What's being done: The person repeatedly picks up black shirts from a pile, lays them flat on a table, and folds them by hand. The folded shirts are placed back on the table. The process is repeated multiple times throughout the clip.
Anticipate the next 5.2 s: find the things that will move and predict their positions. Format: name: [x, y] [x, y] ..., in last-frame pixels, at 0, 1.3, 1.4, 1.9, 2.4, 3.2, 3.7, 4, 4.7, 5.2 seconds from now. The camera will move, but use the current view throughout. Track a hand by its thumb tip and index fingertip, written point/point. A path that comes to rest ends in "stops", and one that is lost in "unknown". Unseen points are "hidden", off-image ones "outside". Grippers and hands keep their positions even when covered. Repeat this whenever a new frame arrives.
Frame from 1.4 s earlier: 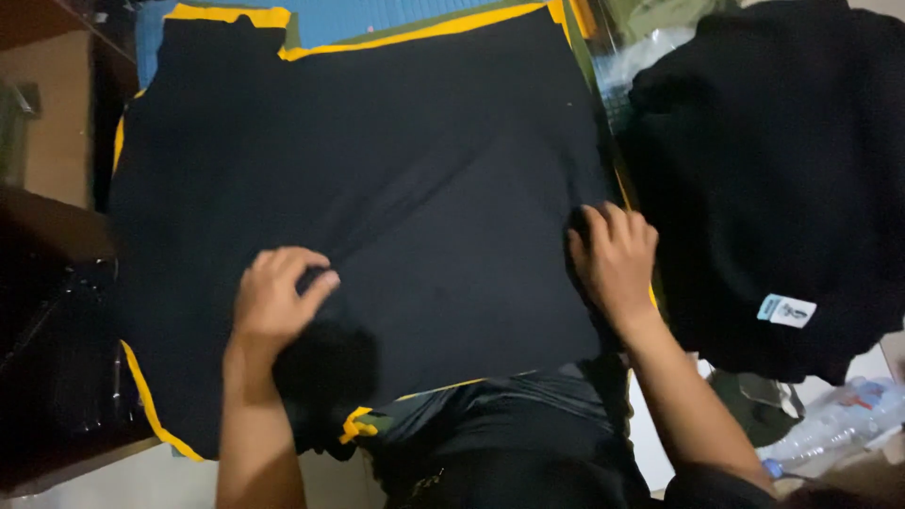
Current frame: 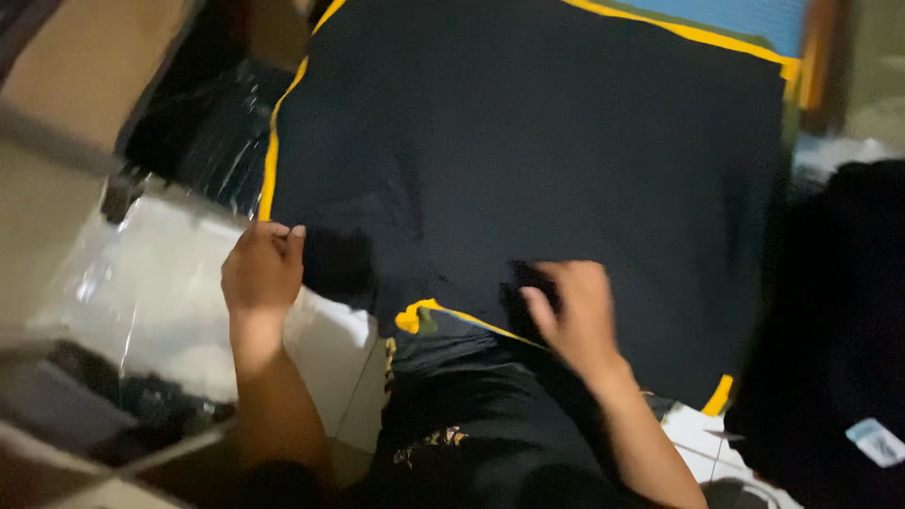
black t-shirt: [516, 184] [518, 185] [518, 185] [518, 185] [529, 175] [538, 152] stops
left hand: [312, 228]/[297, 238] [305, 242]/[298, 249] [305, 248]/[297, 246] [320, 239]/[296, 234] [287, 200]/[281, 212] [399, 137]/[372, 101] [535, 112]/[538, 66] [490, 46]/outside [457, 9]/outside [446, 4]/outside
right hand: [533, 294]/[543, 280] [391, 262]/[408, 260] [387, 274]/[394, 266] [375, 294]/[391, 261] [380, 315]/[372, 297] [653, 254]/[702, 231] [642, 117]/[678, 84] [727, 102]/[779, 73] [725, 67]/[767, 50] [678, 125]/[716, 91]

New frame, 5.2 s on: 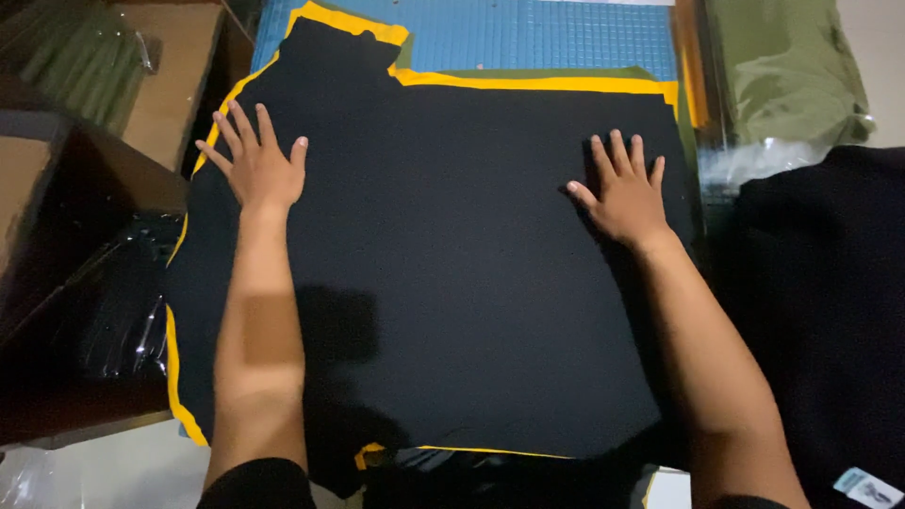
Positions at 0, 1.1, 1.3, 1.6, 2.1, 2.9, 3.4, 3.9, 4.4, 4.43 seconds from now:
black t-shirt: [820, 318] [820, 318] [820, 318] [874, 349] [696, 244] [543, 200] [456, 191] stops
left hand: [305, 140]/[260, 107] [694, 262]/[696, 206] [699, 270]/[699, 217] [688, 263]/[688, 217] [528, 210]/[533, 180] [443, 183]/[428, 153] [267, 195]/[255, 161] [373, 200]/[365, 172] [337, 202]/[341, 190] [338, 203]/[341, 191]
right hand: [570, 185]/[595, 141] outside outside outside [582, 286]/[579, 253] [730, 236]/[730, 217] [669, 230]/[686, 204] [615, 164]/[647, 145] [652, 146]/[673, 140] [666, 145]/[679, 138]

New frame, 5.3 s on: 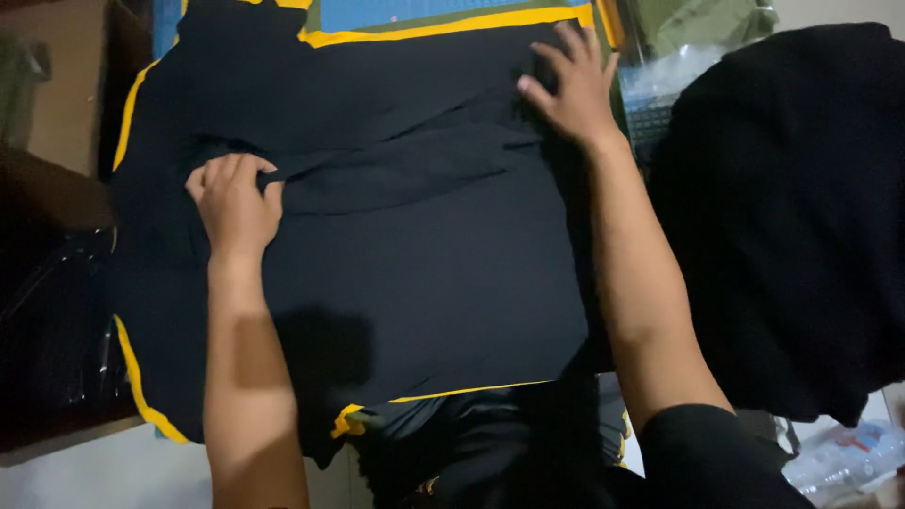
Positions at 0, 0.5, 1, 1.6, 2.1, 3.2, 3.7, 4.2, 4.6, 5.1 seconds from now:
black t-shirt: [389, 167] [392, 175] [394, 173] [388, 213] [376, 268] [394, 237] [396, 233] [386, 204] [374, 212] [373, 213]
left hand: [277, 183]/[271, 173] [263, 174]/[277, 168] [274, 171]/[265, 166] [195, 236]/[207, 218] [98, 401]/[143, 370] [221, 122]/[186, 83] [347, 106]/[337, 91] [306, 59]/[305, 52] [303, 42]/[298, 31] [442, 100]/[440, 96]
right hand: [526, 88]/[536, 56] [554, 136]/[567, 138] [549, 125]/[559, 111] [565, 262]/[567, 252] [559, 181]/[589, 163] [575, 98]/[603, 103] [583, 111]/[602, 103] [585, 22]/[604, 17] [567, 23]/[583, 19] [511, 120]/[538, 114]

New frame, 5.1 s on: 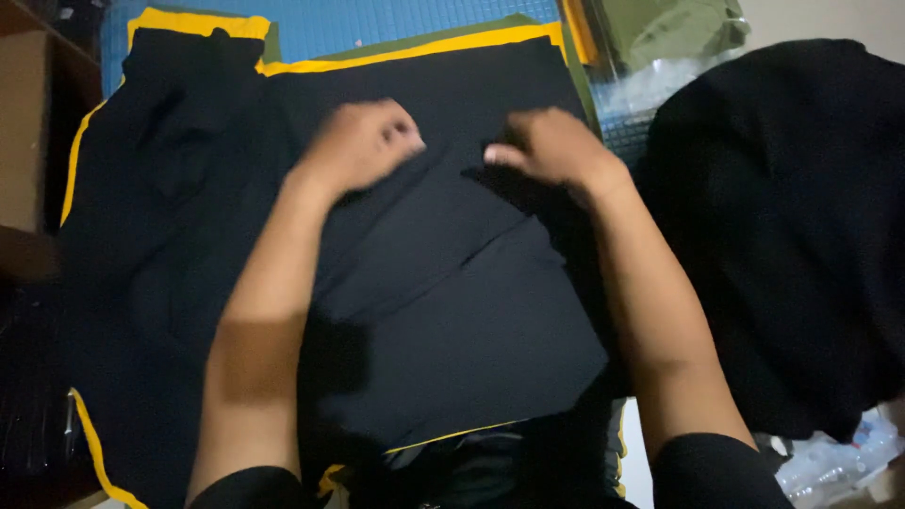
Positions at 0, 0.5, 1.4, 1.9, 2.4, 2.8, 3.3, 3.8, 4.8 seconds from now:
black t-shirt: [346, 262] [360, 254] [371, 271] [357, 269] [335, 259] [332, 272] [318, 285] [311, 282] [324, 273]
left hand: [411, 139]/[410, 134] [397, 371]/[384, 328] [336, 434]/[337, 431] [206, 360]/[144, 369] [164, 355]/[130, 367] [130, 366]/[115, 373] [101, 373]/[97, 378] [137, 226]/[77, 233] [83, 160]/[70, 168]
right hand: [485, 155]/[514, 145] [575, 268]/[559, 244] [643, 370]/[626, 340] [539, 62]/[563, 55] [532, 32]/[545, 15] [165, 206]/[140, 189] [122, 166]/[138, 161] [146, 110]/[105, 117] outside

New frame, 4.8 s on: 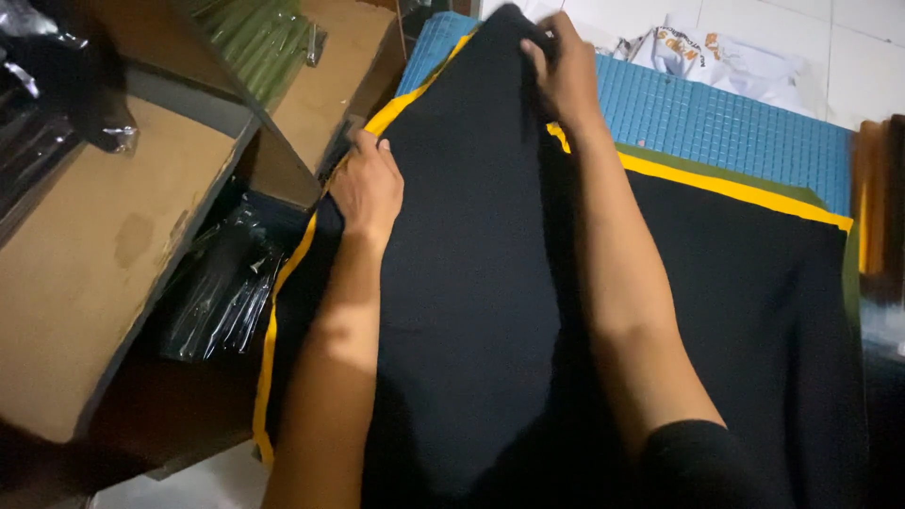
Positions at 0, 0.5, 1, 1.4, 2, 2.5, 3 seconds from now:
black t-shirt: [516, 339] [517, 331] [520, 322] [532, 331] [534, 323] [537, 325] [575, 372]
left hand: [385, 142]/[370, 143] [380, 145]/[362, 145] [376, 147]/[362, 154] [377, 145]/[367, 150] [373, 144]/[365, 148] [368, 141]/[361, 148] [384, 266]/[372, 266]
right hand: [525, 42]/[538, 36] [513, 66]/[520, 59] [514, 95]/[528, 65] [713, 214]/[728, 203] [822, 221]/[829, 223] [837, 224]/[843, 226] [512, 452]/[501, 400]

